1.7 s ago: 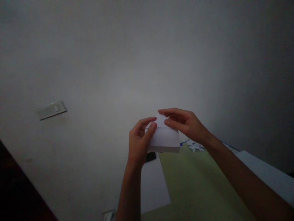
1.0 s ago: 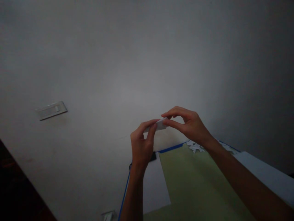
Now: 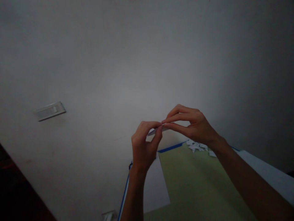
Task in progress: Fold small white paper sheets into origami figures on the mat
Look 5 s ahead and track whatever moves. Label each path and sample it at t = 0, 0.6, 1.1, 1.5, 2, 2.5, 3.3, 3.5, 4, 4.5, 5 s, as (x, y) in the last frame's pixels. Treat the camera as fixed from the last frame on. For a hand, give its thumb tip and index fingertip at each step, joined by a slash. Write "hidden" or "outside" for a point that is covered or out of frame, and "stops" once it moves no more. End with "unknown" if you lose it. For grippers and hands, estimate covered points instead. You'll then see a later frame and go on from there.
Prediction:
small folded white paper sheet: (163, 128) (163, 130) (163, 133) (163, 133) (165, 135) (187, 172) (172, 164) (172, 164) (175, 165) (170, 161) (171, 160)
left hand: (161, 128)/(163, 127) (156, 125)/(156, 124) (157, 126)/(157, 127) (153, 126)/(154, 128) (156, 126)/(153, 128) (174, 166)/(172, 161) (168, 162)/(168, 159) (167, 161)/(168, 159) (170, 164)/(172, 164) (169, 164)/(171, 167) (169, 164)/(170, 166)
right hand: (166, 127)/(163, 126) (165, 125)/(163, 124) (162, 128)/(161, 129) (170, 128)/(169, 130) (171, 126)/(173, 128) (175, 154)/(177, 156) (173, 159)/(172, 159) (173, 159)/(171, 159) (173, 163)/(172, 163) (174, 162)/(174, 163) (176, 159)/(179, 159)

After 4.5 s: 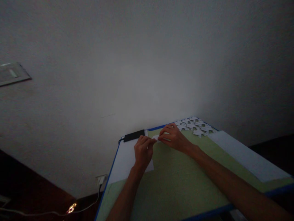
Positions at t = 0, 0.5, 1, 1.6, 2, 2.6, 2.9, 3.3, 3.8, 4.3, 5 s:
small folded white paper sheet: (156, 138) (158, 137) (158, 144) (163, 162) (165, 162) (165, 161) (163, 156) (160, 157) (157, 140) (154, 142) (160, 146)
left hand: (155, 140)/(157, 143) (155, 140)/(156, 142) (151, 136)/(151, 137) (156, 138)/(155, 144) (155, 140)/(155, 145) (155, 139)/(155, 145) (159, 141)/(157, 146) (157, 140)/(156, 146) (147, 137)/(144, 135) (152, 142)/(147, 140) (153, 142)/(153, 139)
right hand: (160, 139)/(160, 140) (162, 136)/(165, 137) (162, 134)/(162, 132) (156, 140)/(160, 146) (157, 141)/(162, 147) (156, 140)/(161, 146) (159, 137)/(163, 143) (158, 143)/(159, 143) (163, 136)/(160, 136) (162, 147)/(157, 147) (161, 135)/(162, 130)

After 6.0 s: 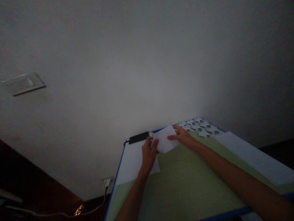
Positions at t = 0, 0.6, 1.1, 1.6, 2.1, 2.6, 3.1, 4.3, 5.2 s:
small folded white paper sheet: (165, 140) (169, 145) (171, 153) (171, 153) (171, 158) (172, 163) (172, 167) (176, 162) (171, 164)
left hand: (158, 139)/(156, 141) (163, 142)/(161, 143) (161, 140)/(161, 142) (163, 142)/(162, 144) (165, 143)/(164, 145) (164, 143)/(164, 145) (162, 143)/(159, 148) (164, 141)/(166, 146) (162, 142)/(160, 145)
right hand: (168, 138)/(169, 130) (168, 133)/(168, 126) (165, 137)/(165, 137) (165, 138)/(167, 137) (164, 143)/(166, 142) (163, 141)/(161, 143) (162, 143)/(160, 143) (164, 140)/(164, 139) (167, 143)/(168, 146)

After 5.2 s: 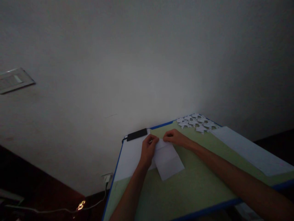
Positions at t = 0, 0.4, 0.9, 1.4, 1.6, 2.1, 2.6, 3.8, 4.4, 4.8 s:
small folded white paper sheet: (168, 160) (155, 144) (162, 140) (166, 145) (166, 143) (164, 142) (158, 143) (154, 138) (157, 141) (157, 143)
left hand: (159, 139)/(158, 141) (145, 133)/(144, 136) (153, 135)/(147, 133) (159, 139)/(155, 140) (161, 142)/(157, 139) (161, 139)/(157, 138) (150, 133)/(154, 136) unknown
right hand: (164, 140)/(165, 142) (165, 136)/(166, 138) (163, 135)/(164, 136) (167, 140)/(164, 134) (166, 139)/(163, 125) (164, 135)/(163, 130) (164, 137)/(158, 137) (159, 136)/(158, 131) (158, 138)/(158, 134) (157, 139)/(157, 135)

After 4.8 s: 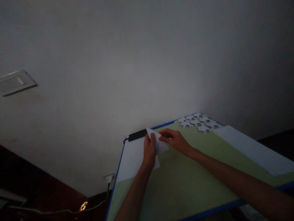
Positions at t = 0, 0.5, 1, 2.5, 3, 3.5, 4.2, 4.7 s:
left hand: (153, 133)/(155, 135) (152, 133)/(153, 135) (153, 133)/(154, 135) (150, 131)/(152, 131) (146, 130)/(149, 131) (142, 133)/(147, 137) (141, 135)/(146, 140) (144, 134)/(147, 139)

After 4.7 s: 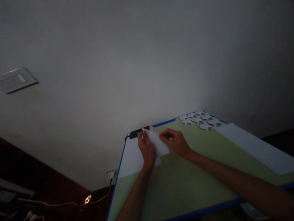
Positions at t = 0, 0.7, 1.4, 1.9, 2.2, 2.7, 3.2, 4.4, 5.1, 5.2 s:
small folded white paper sheet: (158, 143) (158, 141) (158, 144) (157, 145) (157, 144) (159, 143) (159, 144) (169, 157) (172, 145) (173, 143)
left hand: (144, 131)/(148, 137) (148, 132)/(151, 137) (143, 131)/(144, 133) (143, 130)/(143, 131) (136, 130)/(137, 132) (146, 131)/(147, 132) (146, 132)/(146, 133) (164, 139)/(162, 143) (165, 141)/(162, 145) (166, 142)/(163, 145)
right hand: (161, 137)/(160, 138) (162, 134)/(162, 135) (161, 137)/(161, 138) (160, 138)/(160, 138) (161, 137)/(161, 138) (162, 137)/(162, 137) (162, 136)/(162, 137) (163, 137)/(163, 137) (169, 125)/(169, 126) (170, 124)/(170, 125)

